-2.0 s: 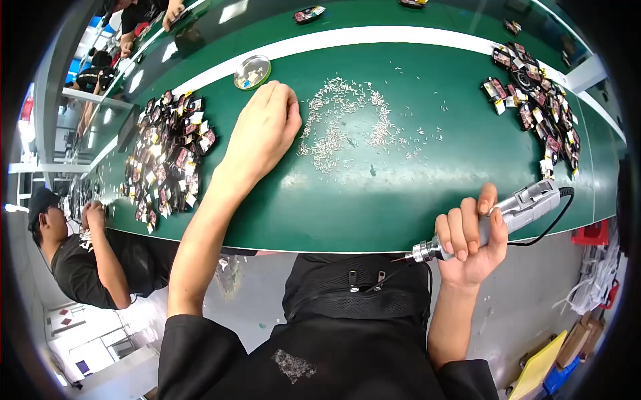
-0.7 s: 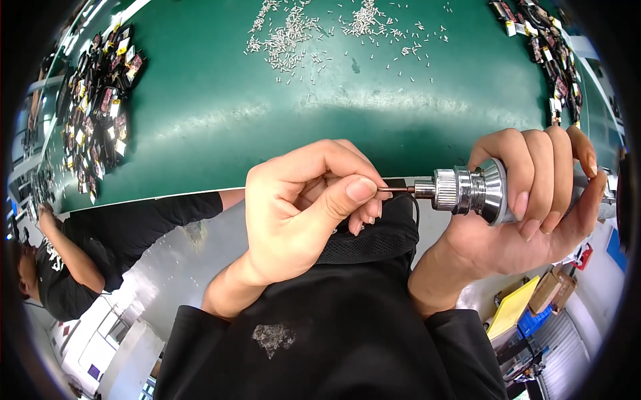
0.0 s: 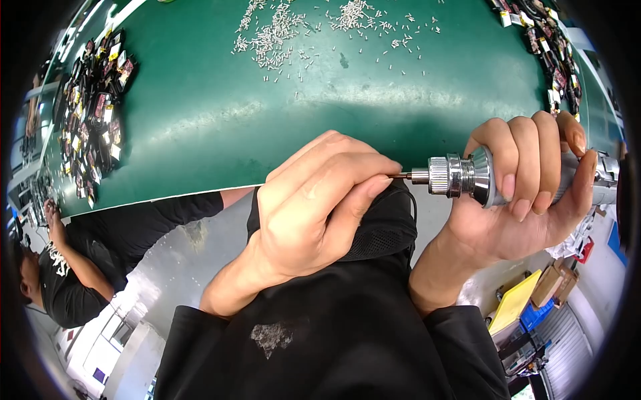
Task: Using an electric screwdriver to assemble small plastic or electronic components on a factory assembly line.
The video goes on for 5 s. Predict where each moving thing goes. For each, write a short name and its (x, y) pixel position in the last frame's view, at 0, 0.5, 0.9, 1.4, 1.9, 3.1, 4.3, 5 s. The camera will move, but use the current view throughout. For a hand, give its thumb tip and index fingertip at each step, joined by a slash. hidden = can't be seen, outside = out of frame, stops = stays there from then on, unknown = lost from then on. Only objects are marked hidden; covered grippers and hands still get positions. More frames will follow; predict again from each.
silver electric screwdriver: (521, 177) (503, 145) (502, 138) (498, 141) (443, 165) (377, 190) (340, 77) (298, 15)
black plastic component with pink board: hidden hidden outside (180, 21) (222, 137) (302, 155) (313, 155) (294, 151)
left hand: (383, 174)/(383, 160) outside outside (202, 35)/(189, 0) (214, 150)/(216, 122) (267, 192)/(267, 150) (268, 172)/(264, 148) (252, 181)/(256, 138)
right hand: (596, 162)/(582, 147) (519, 119)/(508, 120) (507, 117)/(495, 118) (511, 122)/(497, 125) (470, 129)/(451, 135) (487, 222)/(422, 166) outside (245, 85)/(305, 54)

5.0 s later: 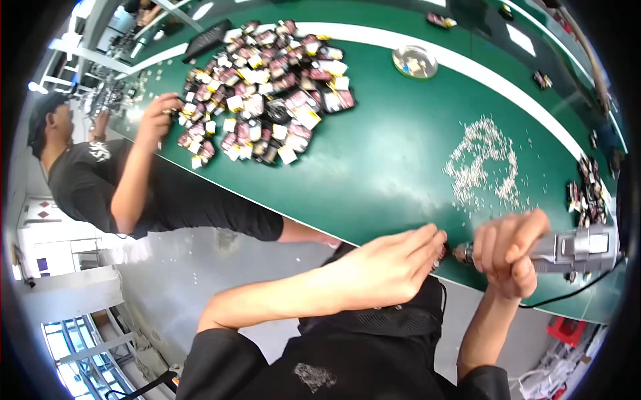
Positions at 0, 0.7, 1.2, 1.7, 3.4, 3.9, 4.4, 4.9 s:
silver electric screwdriver: (541, 250) (535, 273) (536, 275) (535, 288) (522, 272) (521, 272) (473, 296) (500, 300)
black plastic component with pink board: (440, 21) (440, 21) (440, 21) hidden (382, 5) (427, 153) (429, 243) (435, 264)
left hand: (408, 263)/(430, 239) (393, 119)/(409, 99) (451, 122)/(453, 119) (439, 257)/(433, 265) (381, 12)/outside (396, 161)/(426, 136) (408, 250)/(428, 234) (408, 280)/(428, 259)
right hand: (527, 266)/(525, 250) (538, 263)/(531, 262) (538, 268)/(531, 268) (568, 273)/(560, 272) (523, 258)/(515, 260) (525, 262)/(517, 263) (457, 284)/(455, 280) (505, 294)/(501, 287)

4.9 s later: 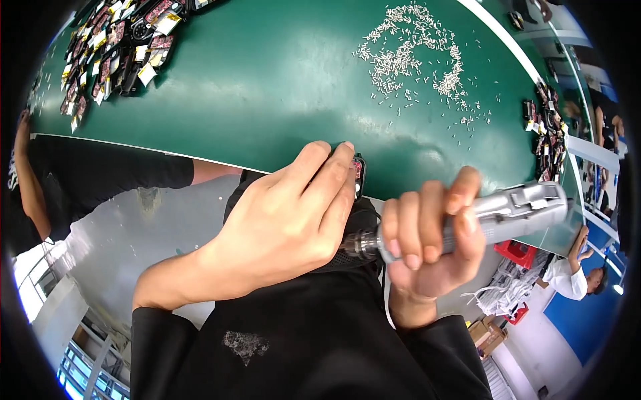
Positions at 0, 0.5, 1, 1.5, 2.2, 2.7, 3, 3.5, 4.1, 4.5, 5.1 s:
silver electric screwdriver: (463, 222) (486, 175) (482, 164) (534, 217) (493, 194) (492, 192) (491, 192) (492, 194) (493, 206) (491, 212) (488, 209)
black plastic component with pink board: (357, 175) (358, 178) (358, 174) (209, 97) hidden hidden hidden hidden hidden hidden hidden
left hand: (321, 199)/(343, 168) (319, 196)/(339, 168) (317, 200)/(343, 166) (209, 132)/(219, 82) (338, 55)/(357, 36) (331, 21)/(338, 11) (343, 36)/(362, 23) (355, 12)/(355, 8) (319, 127)/(329, 124) (349, 196)/(352, 204) (359, 190)/(355, 191)
right hand: (470, 213)/(461, 203) (545, 155)/(515, 148) (507, 148)/(468, 152) (554, 214)/(532, 191) (498, 181)/(487, 178) unknown

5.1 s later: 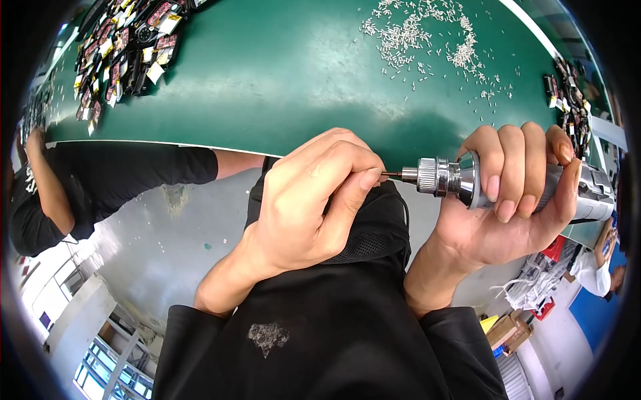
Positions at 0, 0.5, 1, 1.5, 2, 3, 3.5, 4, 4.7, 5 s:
silver electric screwdriver: (516, 183) (512, 154) (496, 148) (500, 159) (445, 200) (499, 136) (463, 105) (530, 86) (515, 168) (521, 173)
black plastic component with pink board: hidden hidden outside outside (330, 129) (363, 151) (370, 154) (359, 146) hidden hidden
left hand: (374, 167)/(371, 169) outside/(199, 10) outside (286, 2)/outside (307, 130)/(324, 109) (322, 171)/(337, 137) (327, 171)/(339, 141) (326, 179)/(339, 140) (132, 40)/(131, 16) (343, 22)/(355, 5)
right hand: (581, 169)/(569, 155) (526, 135)/(512, 137) (487, 133)/(476, 133) (498, 141)/(483, 143) (430, 187)/(422, 182) (599, 127)/(549, 102) (560, 69)/(497, 82) (507, 96)/(480, 86) (521, 155)/(506, 153) (520, 162)/(506, 157)

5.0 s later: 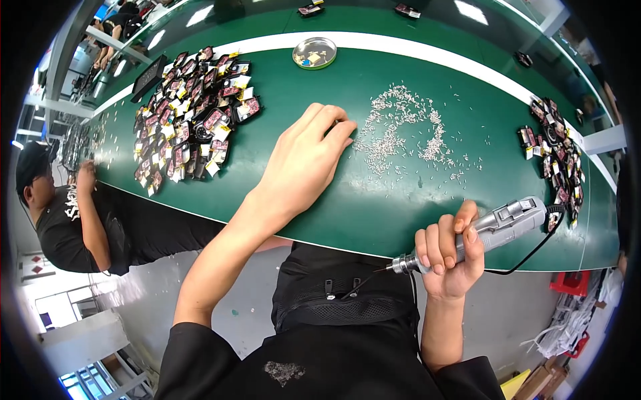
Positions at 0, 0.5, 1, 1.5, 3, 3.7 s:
silver electric screwdriver: (476, 235) (476, 233) (472, 234) (472, 242) (475, 235) (457, 223)
black plastic component with pink board: (311, 9) (311, 9) (311, 9) hidden hidden (254, 19)
left hand: (342, 141)/(348, 128) (318, 129)/(317, 121) (331, 143)/(346, 129) (316, 177)/(313, 179) (309, 195)/(309, 183) (257, 24)/(244, 21)
right hand: (473, 226)/(462, 226) (474, 224)/(464, 225) (475, 222)/(465, 224) (480, 224)/(469, 226) (510, 208)/(495, 206) (450, 210)/(443, 214)

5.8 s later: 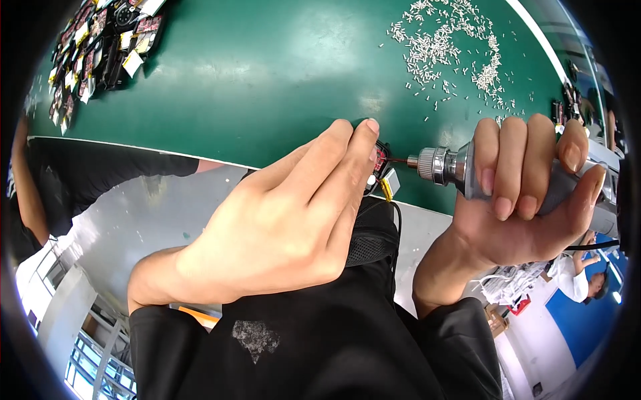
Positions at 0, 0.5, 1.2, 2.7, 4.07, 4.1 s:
silver electric screwdriver: (521, 175) (512, 167) (545, 208) (533, 223) (534, 192) (531, 189)
right hand: (603, 176)/(574, 169) (599, 164)/(560, 175) (559, 202)/(542, 190) (561, 197)/(558, 199) (566, 174)/(562, 169) (557, 168)/(549, 165)

